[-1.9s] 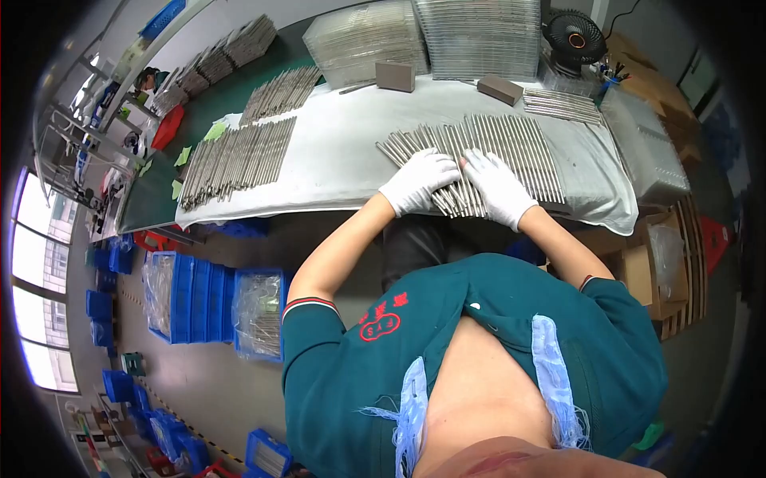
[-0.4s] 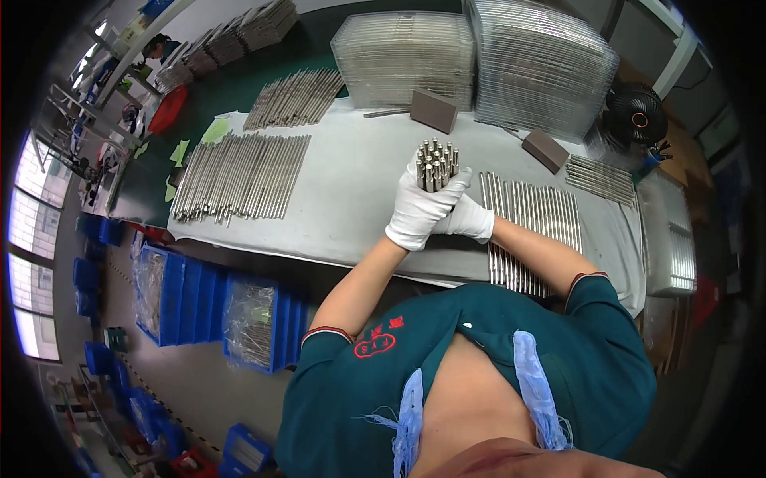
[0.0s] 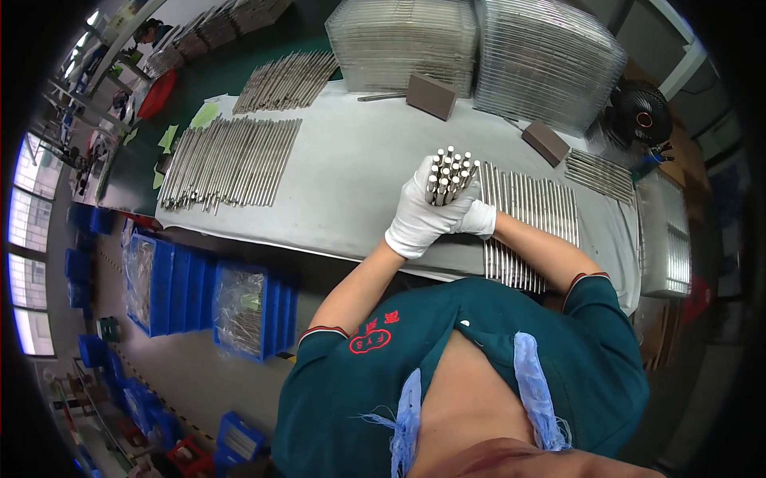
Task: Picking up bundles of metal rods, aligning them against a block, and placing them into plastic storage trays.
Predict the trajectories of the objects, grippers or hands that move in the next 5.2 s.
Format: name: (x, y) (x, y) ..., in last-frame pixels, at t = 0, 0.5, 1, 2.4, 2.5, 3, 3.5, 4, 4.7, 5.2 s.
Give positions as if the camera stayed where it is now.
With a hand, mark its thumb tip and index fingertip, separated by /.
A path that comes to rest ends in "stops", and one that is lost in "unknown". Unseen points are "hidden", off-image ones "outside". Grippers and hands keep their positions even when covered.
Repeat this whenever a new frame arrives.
bundle of steel rods: (450, 178) (450, 185) (456, 182) (460, 157) (461, 155) (455, 167) (449, 179) (472, 194) (459, 149) (464, 149)
gray-brown sanding block: (431, 96) (431, 96) (407, 121) (461, 150) (511, 92) (457, 151) (480, 107) (485, 140) stops
left hand: (476, 194)/(456, 163) (473, 198)/(461, 176) (478, 194)/(466, 173) (472, 168)/(464, 142) (489, 159)/(471, 148) (483, 172)/(469, 137) (484, 176)/(471, 162) (493, 191)/(481, 173) (440, 189)/(402, 143) (482, 158)/(469, 140)
right hand: (432, 235)/(412, 200) (463, 112)/(464, 82) (404, 142)/(407, 102) (495, 191)/(451, 153) (526, 122)/(495, 85) (485, 194)/(442, 159) (477, 127)/(469, 96) (494, 179)/(473, 232) (448, 148)/(441, 121) (439, 188)/(424, 171)

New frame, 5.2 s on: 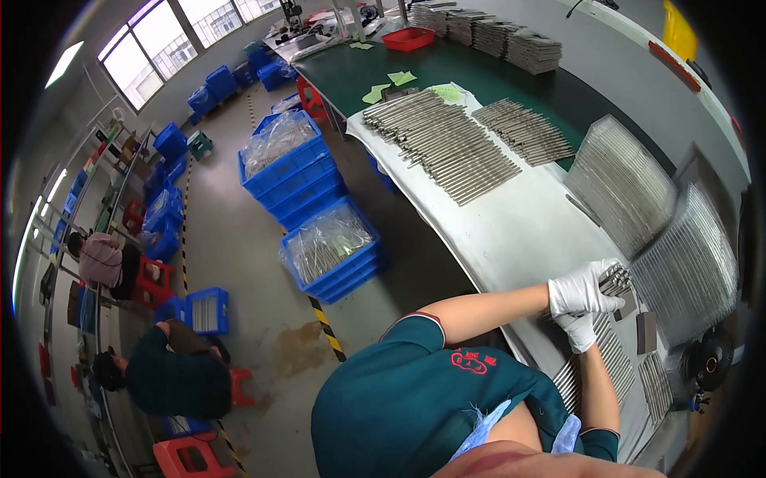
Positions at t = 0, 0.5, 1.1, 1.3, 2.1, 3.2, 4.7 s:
bundle of steel rods: (604, 290) (586, 283) (584, 284) (579, 298) hidden (596, 288) (584, 320)
gray-brown sanding block: (624, 304) (624, 304) (636, 265) (629, 276) (617, 284) (651, 272) (618, 297)
left hand: (619, 304)/(620, 286) (601, 299)/(604, 278) (608, 294)/(609, 268) (607, 299)/(615, 267) (620, 298)/(617, 280) (614, 298)/(612, 282) (567, 314)/(576, 250)
right hand: (561, 302)/(561, 282) (646, 278)/(660, 260) (628, 300)/(642, 250) (620, 305)/(627, 260) (614, 309)/(619, 266) (640, 294)/(645, 259) (563, 361)/(560, 344)

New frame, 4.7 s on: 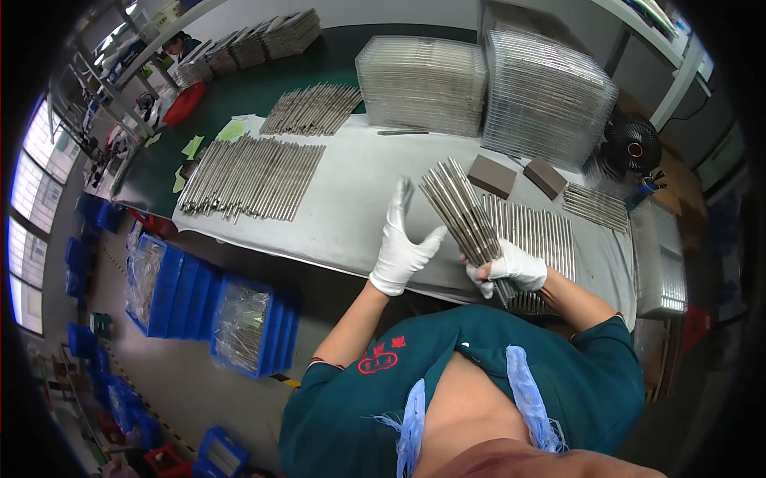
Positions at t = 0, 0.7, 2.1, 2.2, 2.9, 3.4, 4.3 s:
bundle of steel rods: (467, 225) (426, 184) (421, 193) (421, 194) (419, 193) (418, 193) (400, 174)
left hand: (446, 233)/(406, 176) (437, 155)/(433, 158) (408, 159)/(410, 167) (408, 159)/(411, 167) (408, 159)/(411, 164) (407, 159)/(410, 165) (379, 144)/(386, 142)
right hand: (478, 274)/(464, 260) (415, 205)/(415, 211) (432, 51)/(436, 49) (433, 51)/(437, 49) (432, 52)/(434, 45) (434, 50)/(434, 42) (402, 176)/(411, 191)

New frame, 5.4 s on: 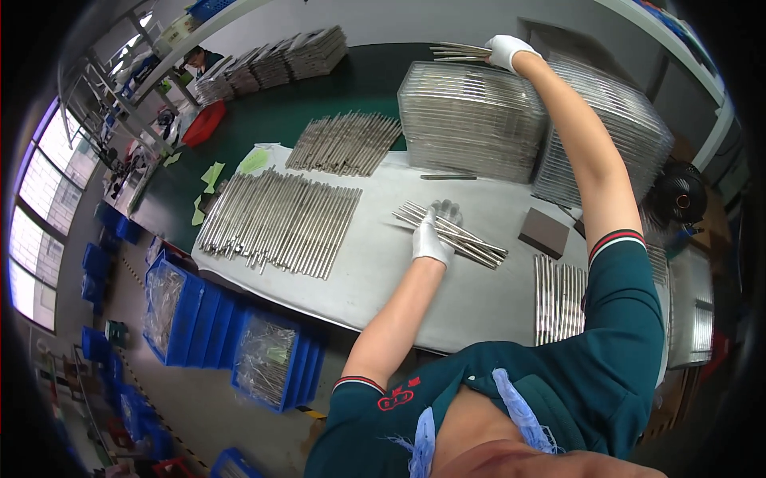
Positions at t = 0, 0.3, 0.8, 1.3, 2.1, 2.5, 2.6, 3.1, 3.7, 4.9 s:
bundle of steel rods: (452, 234) (450, 237) (451, 238) (448, 235) (441, 223) (436, 225) (435, 224) (436, 225) (441, 233) (444, 233)
clear plastic tray: (692, 305) (692, 305) (692, 305) (692, 305) (693, 304) (692, 303) (693, 302) (741, 263) (486, 80) (467, 82)
left hand: (428, 207)/(437, 202) (427, 209)/(436, 203) (428, 209)/(437, 203) (424, 204)/(434, 200) (413, 183)/(422, 190) (408, 187)/(416, 194) (407, 187)/(416, 194) (406, 188)/(418, 194) (415, 199)/(422, 199) (424, 197)/(431, 195)
right hand: (484, 60)/(484, 52) (479, 69)/(477, 59) (480, 70)/(477, 58) (453, 116)/(451, 112) (690, 335)/(700, 329) (683, 356)/(687, 351) (684, 355)/(689, 351) unknown

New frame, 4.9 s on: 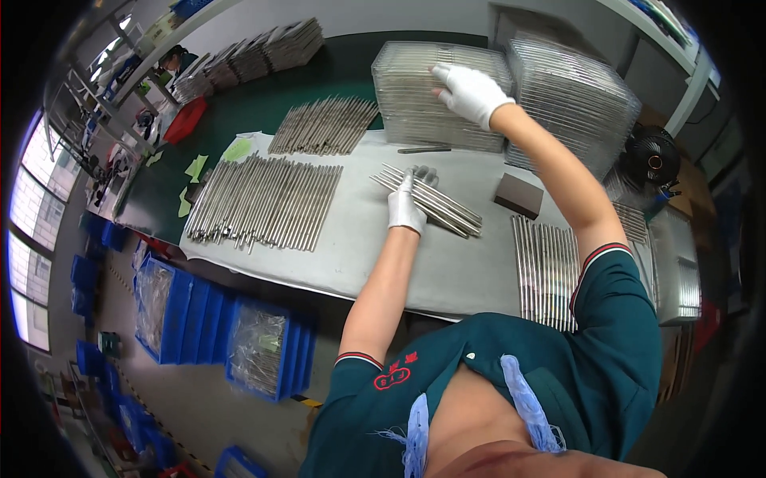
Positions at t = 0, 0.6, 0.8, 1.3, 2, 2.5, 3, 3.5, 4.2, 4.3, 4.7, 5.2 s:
bundle of steel rods: (429, 201) (475, 185) (429, 196) (428, 55) (433, 53) (433, 51) (434, 52) (434, 54) (445, 57) stops
gray-brown sanding block: (518, 196) (518, 196) (518, 196) (518, 196) (518, 196) (518, 196) (518, 196) (518, 196) (518, 196) (517, 194) (580, 193) (593, 214)
left hand: (408, 168)/(415, 165) (487, 185)/(487, 185) (419, 159)/(428, 161) (386, 153)/(405, 145) (396, 153)/(412, 149) stops
right hand: (434, 95)/(438, 80) (452, 229)/(443, 217) (436, 203)/(438, 216) (455, 83)/(459, 79) (463, 57)/(467, 49) (459, 59)/(460, 54) (460, 59)/(460, 46) (463, 56)/(463, 44) (502, 192)/(491, 159) (515, 209)/(507, 177) (574, 206)/(579, 179) (536, 286)/(539, 242)

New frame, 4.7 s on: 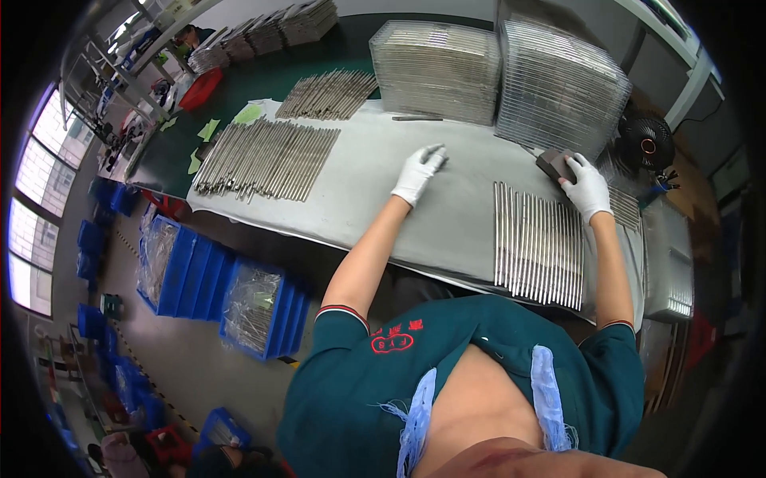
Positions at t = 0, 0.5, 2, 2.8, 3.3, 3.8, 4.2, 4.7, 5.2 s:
bundle of steel rods: (539, 245) (528, 246) (493, 244) (490, 252) (502, 245) (489, 157) (506, 167) (477, 174) (486, 188)
gray-brown sanding block: (565, 167) (577, 188) stops
left hand: (443, 153)/(441, 147) (515, 242)/(514, 203) unknown
right hand: (559, 180)/(565, 155) (514, 252)/(520, 211) (504, 203)/(506, 188) (541, 285)/(529, 248) (519, 259)/(511, 228) (484, 175)/(487, 166) (480, 203)/(485, 173) (464, 207)/(462, 173) (459, 229)/(458, 188)

